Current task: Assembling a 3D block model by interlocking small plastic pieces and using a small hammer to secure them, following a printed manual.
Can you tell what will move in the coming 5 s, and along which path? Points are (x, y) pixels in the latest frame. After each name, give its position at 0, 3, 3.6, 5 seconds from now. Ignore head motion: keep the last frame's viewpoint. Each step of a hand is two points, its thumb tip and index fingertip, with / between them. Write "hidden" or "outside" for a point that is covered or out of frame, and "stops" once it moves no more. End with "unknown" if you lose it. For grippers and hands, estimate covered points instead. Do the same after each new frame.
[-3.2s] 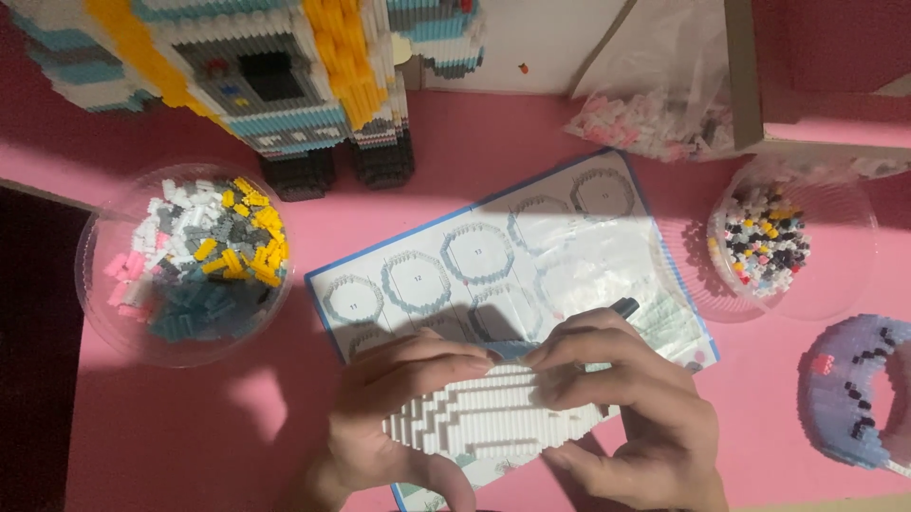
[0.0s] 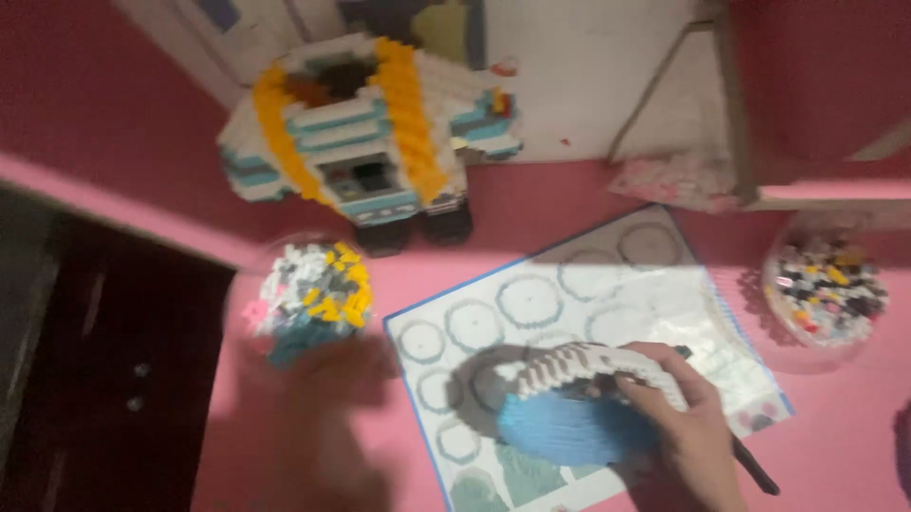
white and blue block model piece: (587, 402) (534, 345) (535, 378) (520, 396)
right hand: (617, 381)/(620, 361) (799, 234)/(740, 246) (571, 409)/(581, 371) (540, 432)/(546, 400)

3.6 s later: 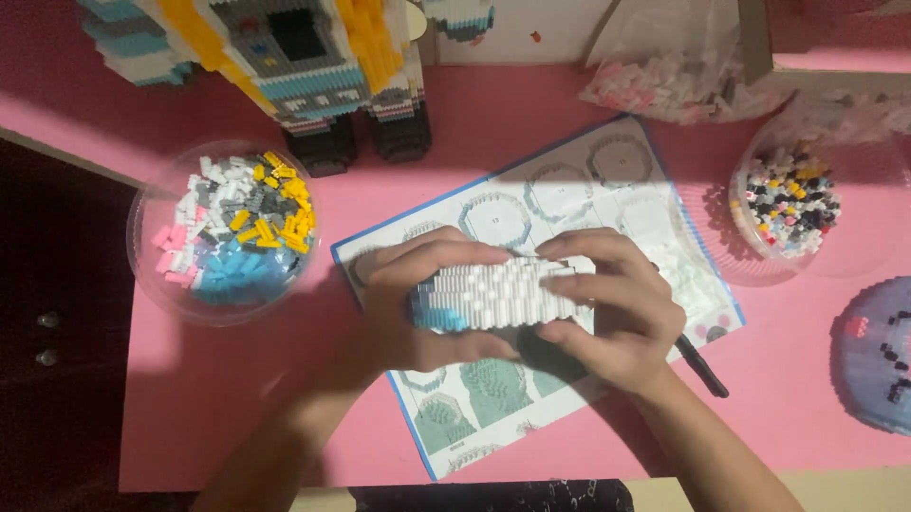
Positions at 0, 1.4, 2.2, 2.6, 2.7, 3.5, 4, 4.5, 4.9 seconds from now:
white and blue block model piece: (501, 294) (485, 314) (490, 315) (489, 319) (489, 319) (502, 312) (512, 315) (513, 323) (508, 298)
left hand: (514, 356)/(500, 257) (519, 410)/(498, 278) (546, 426)/(499, 247) (548, 425)/(500, 275) (548, 424)/(501, 270) (520, 383)/(499, 263) (536, 382)/(503, 268) (542, 382)/(505, 276) (566, 408)/(490, 202)
right hand: (540, 326)/(551, 285) (507, 352)/(513, 318) (500, 360)/(502, 294) (497, 370)/(498, 299) (500, 373)/(497, 297) (503, 351)/(519, 270) (541, 342)/(540, 273) (525, 375)/(514, 284) (512, 344)/(524, 281)

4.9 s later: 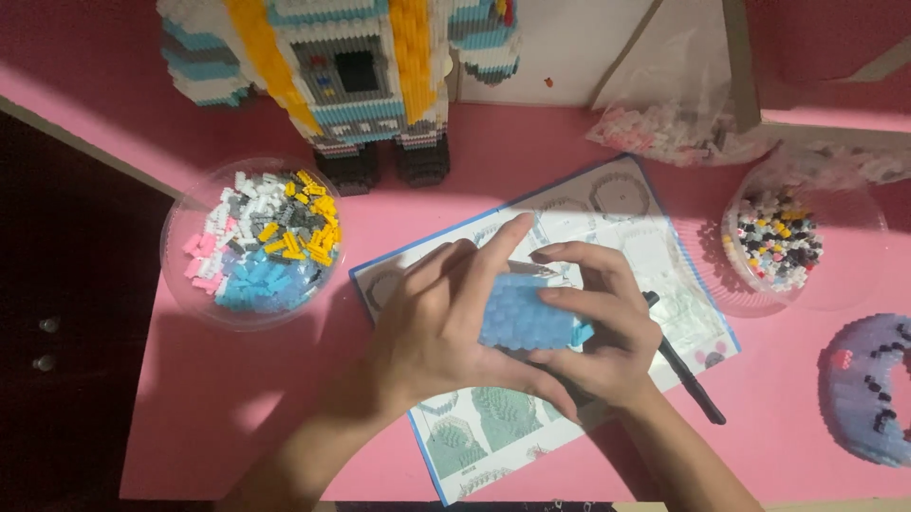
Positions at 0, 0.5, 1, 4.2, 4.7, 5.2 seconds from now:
white and blue block model piece: (530, 310) (528, 313) (537, 320) hidden hidden (547, 345)
left hand: (582, 414)/(520, 221) (587, 415)/(521, 283) (601, 429)/(525, 291) unknown
right hand: (530, 355)/(543, 297) (533, 359)/(541, 304) (539, 372)/(555, 301) unknown

